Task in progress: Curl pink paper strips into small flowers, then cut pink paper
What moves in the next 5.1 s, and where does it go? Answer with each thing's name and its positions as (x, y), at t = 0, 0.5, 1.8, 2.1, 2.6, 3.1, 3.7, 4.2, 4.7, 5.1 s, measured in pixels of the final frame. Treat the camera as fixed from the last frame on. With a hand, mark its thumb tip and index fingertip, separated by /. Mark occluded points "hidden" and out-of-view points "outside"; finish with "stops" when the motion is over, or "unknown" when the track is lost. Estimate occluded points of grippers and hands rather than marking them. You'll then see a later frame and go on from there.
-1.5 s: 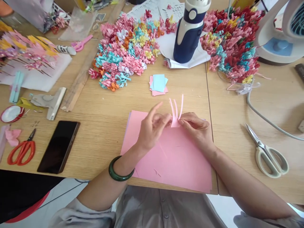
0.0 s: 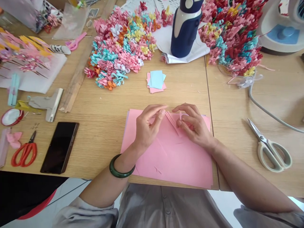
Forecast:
left hand: (167, 112)/(170, 108) (174, 119)/(174, 122) (174, 121)/(174, 121) (173, 120)/(175, 121) (172, 120)/(172, 120) (172, 121)/(172, 123) (170, 115)/(172, 120) (172, 121)/(174, 122) (171, 119)/(173, 121) (174, 120)/(176, 123)
right hand: (178, 122)/(179, 129) (174, 126)/(173, 124) (174, 122)/(176, 126) (176, 121)/(176, 125) (180, 117)/(177, 116) (179, 117)/(176, 121) (176, 120)/(178, 126) stops

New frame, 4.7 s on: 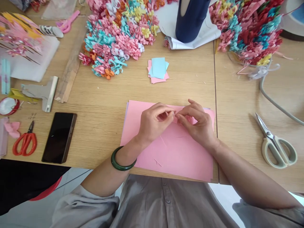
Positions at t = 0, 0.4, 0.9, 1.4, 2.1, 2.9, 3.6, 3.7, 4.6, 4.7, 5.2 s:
right hand: (178, 115)/(178, 120) (180, 114)/(180, 120) (178, 115)/(179, 119) (177, 115)/(178, 119) (178, 114)/(177, 117) (177, 115)/(176, 117) (173, 120)/(173, 121) (174, 119)/(174, 121) (178, 113)/(176, 116) stops

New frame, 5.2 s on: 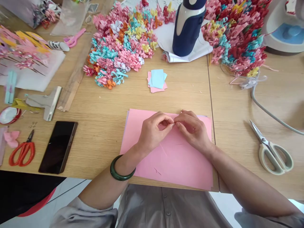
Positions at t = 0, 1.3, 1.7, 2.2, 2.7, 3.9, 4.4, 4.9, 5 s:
left hand: (173, 123)/(173, 124) (176, 125)/(177, 124) (177, 122)/(177, 128) (174, 122)/(173, 124) (175, 125)/(173, 125) (176, 122)/(174, 127) (174, 124)/(175, 124) (173, 119)/(172, 126) (174, 119)/(170, 130)

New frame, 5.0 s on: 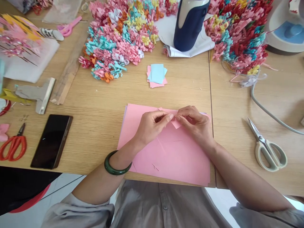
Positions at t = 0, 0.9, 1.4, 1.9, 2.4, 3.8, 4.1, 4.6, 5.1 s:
fringed pink paper piece: (175, 122) (173, 120) (175, 116) (173, 115) (172, 116) (175, 120) (176, 118) (178, 120) (176, 118)
left hand: (173, 115)/(169, 125) (174, 119)/(173, 120) (170, 113)/(166, 104) (177, 117)/(171, 106) (178, 123)/(170, 106) (173, 116)/(173, 119) (172, 112)/(175, 113) (175, 119)/(175, 120) (172, 114)/(174, 116)

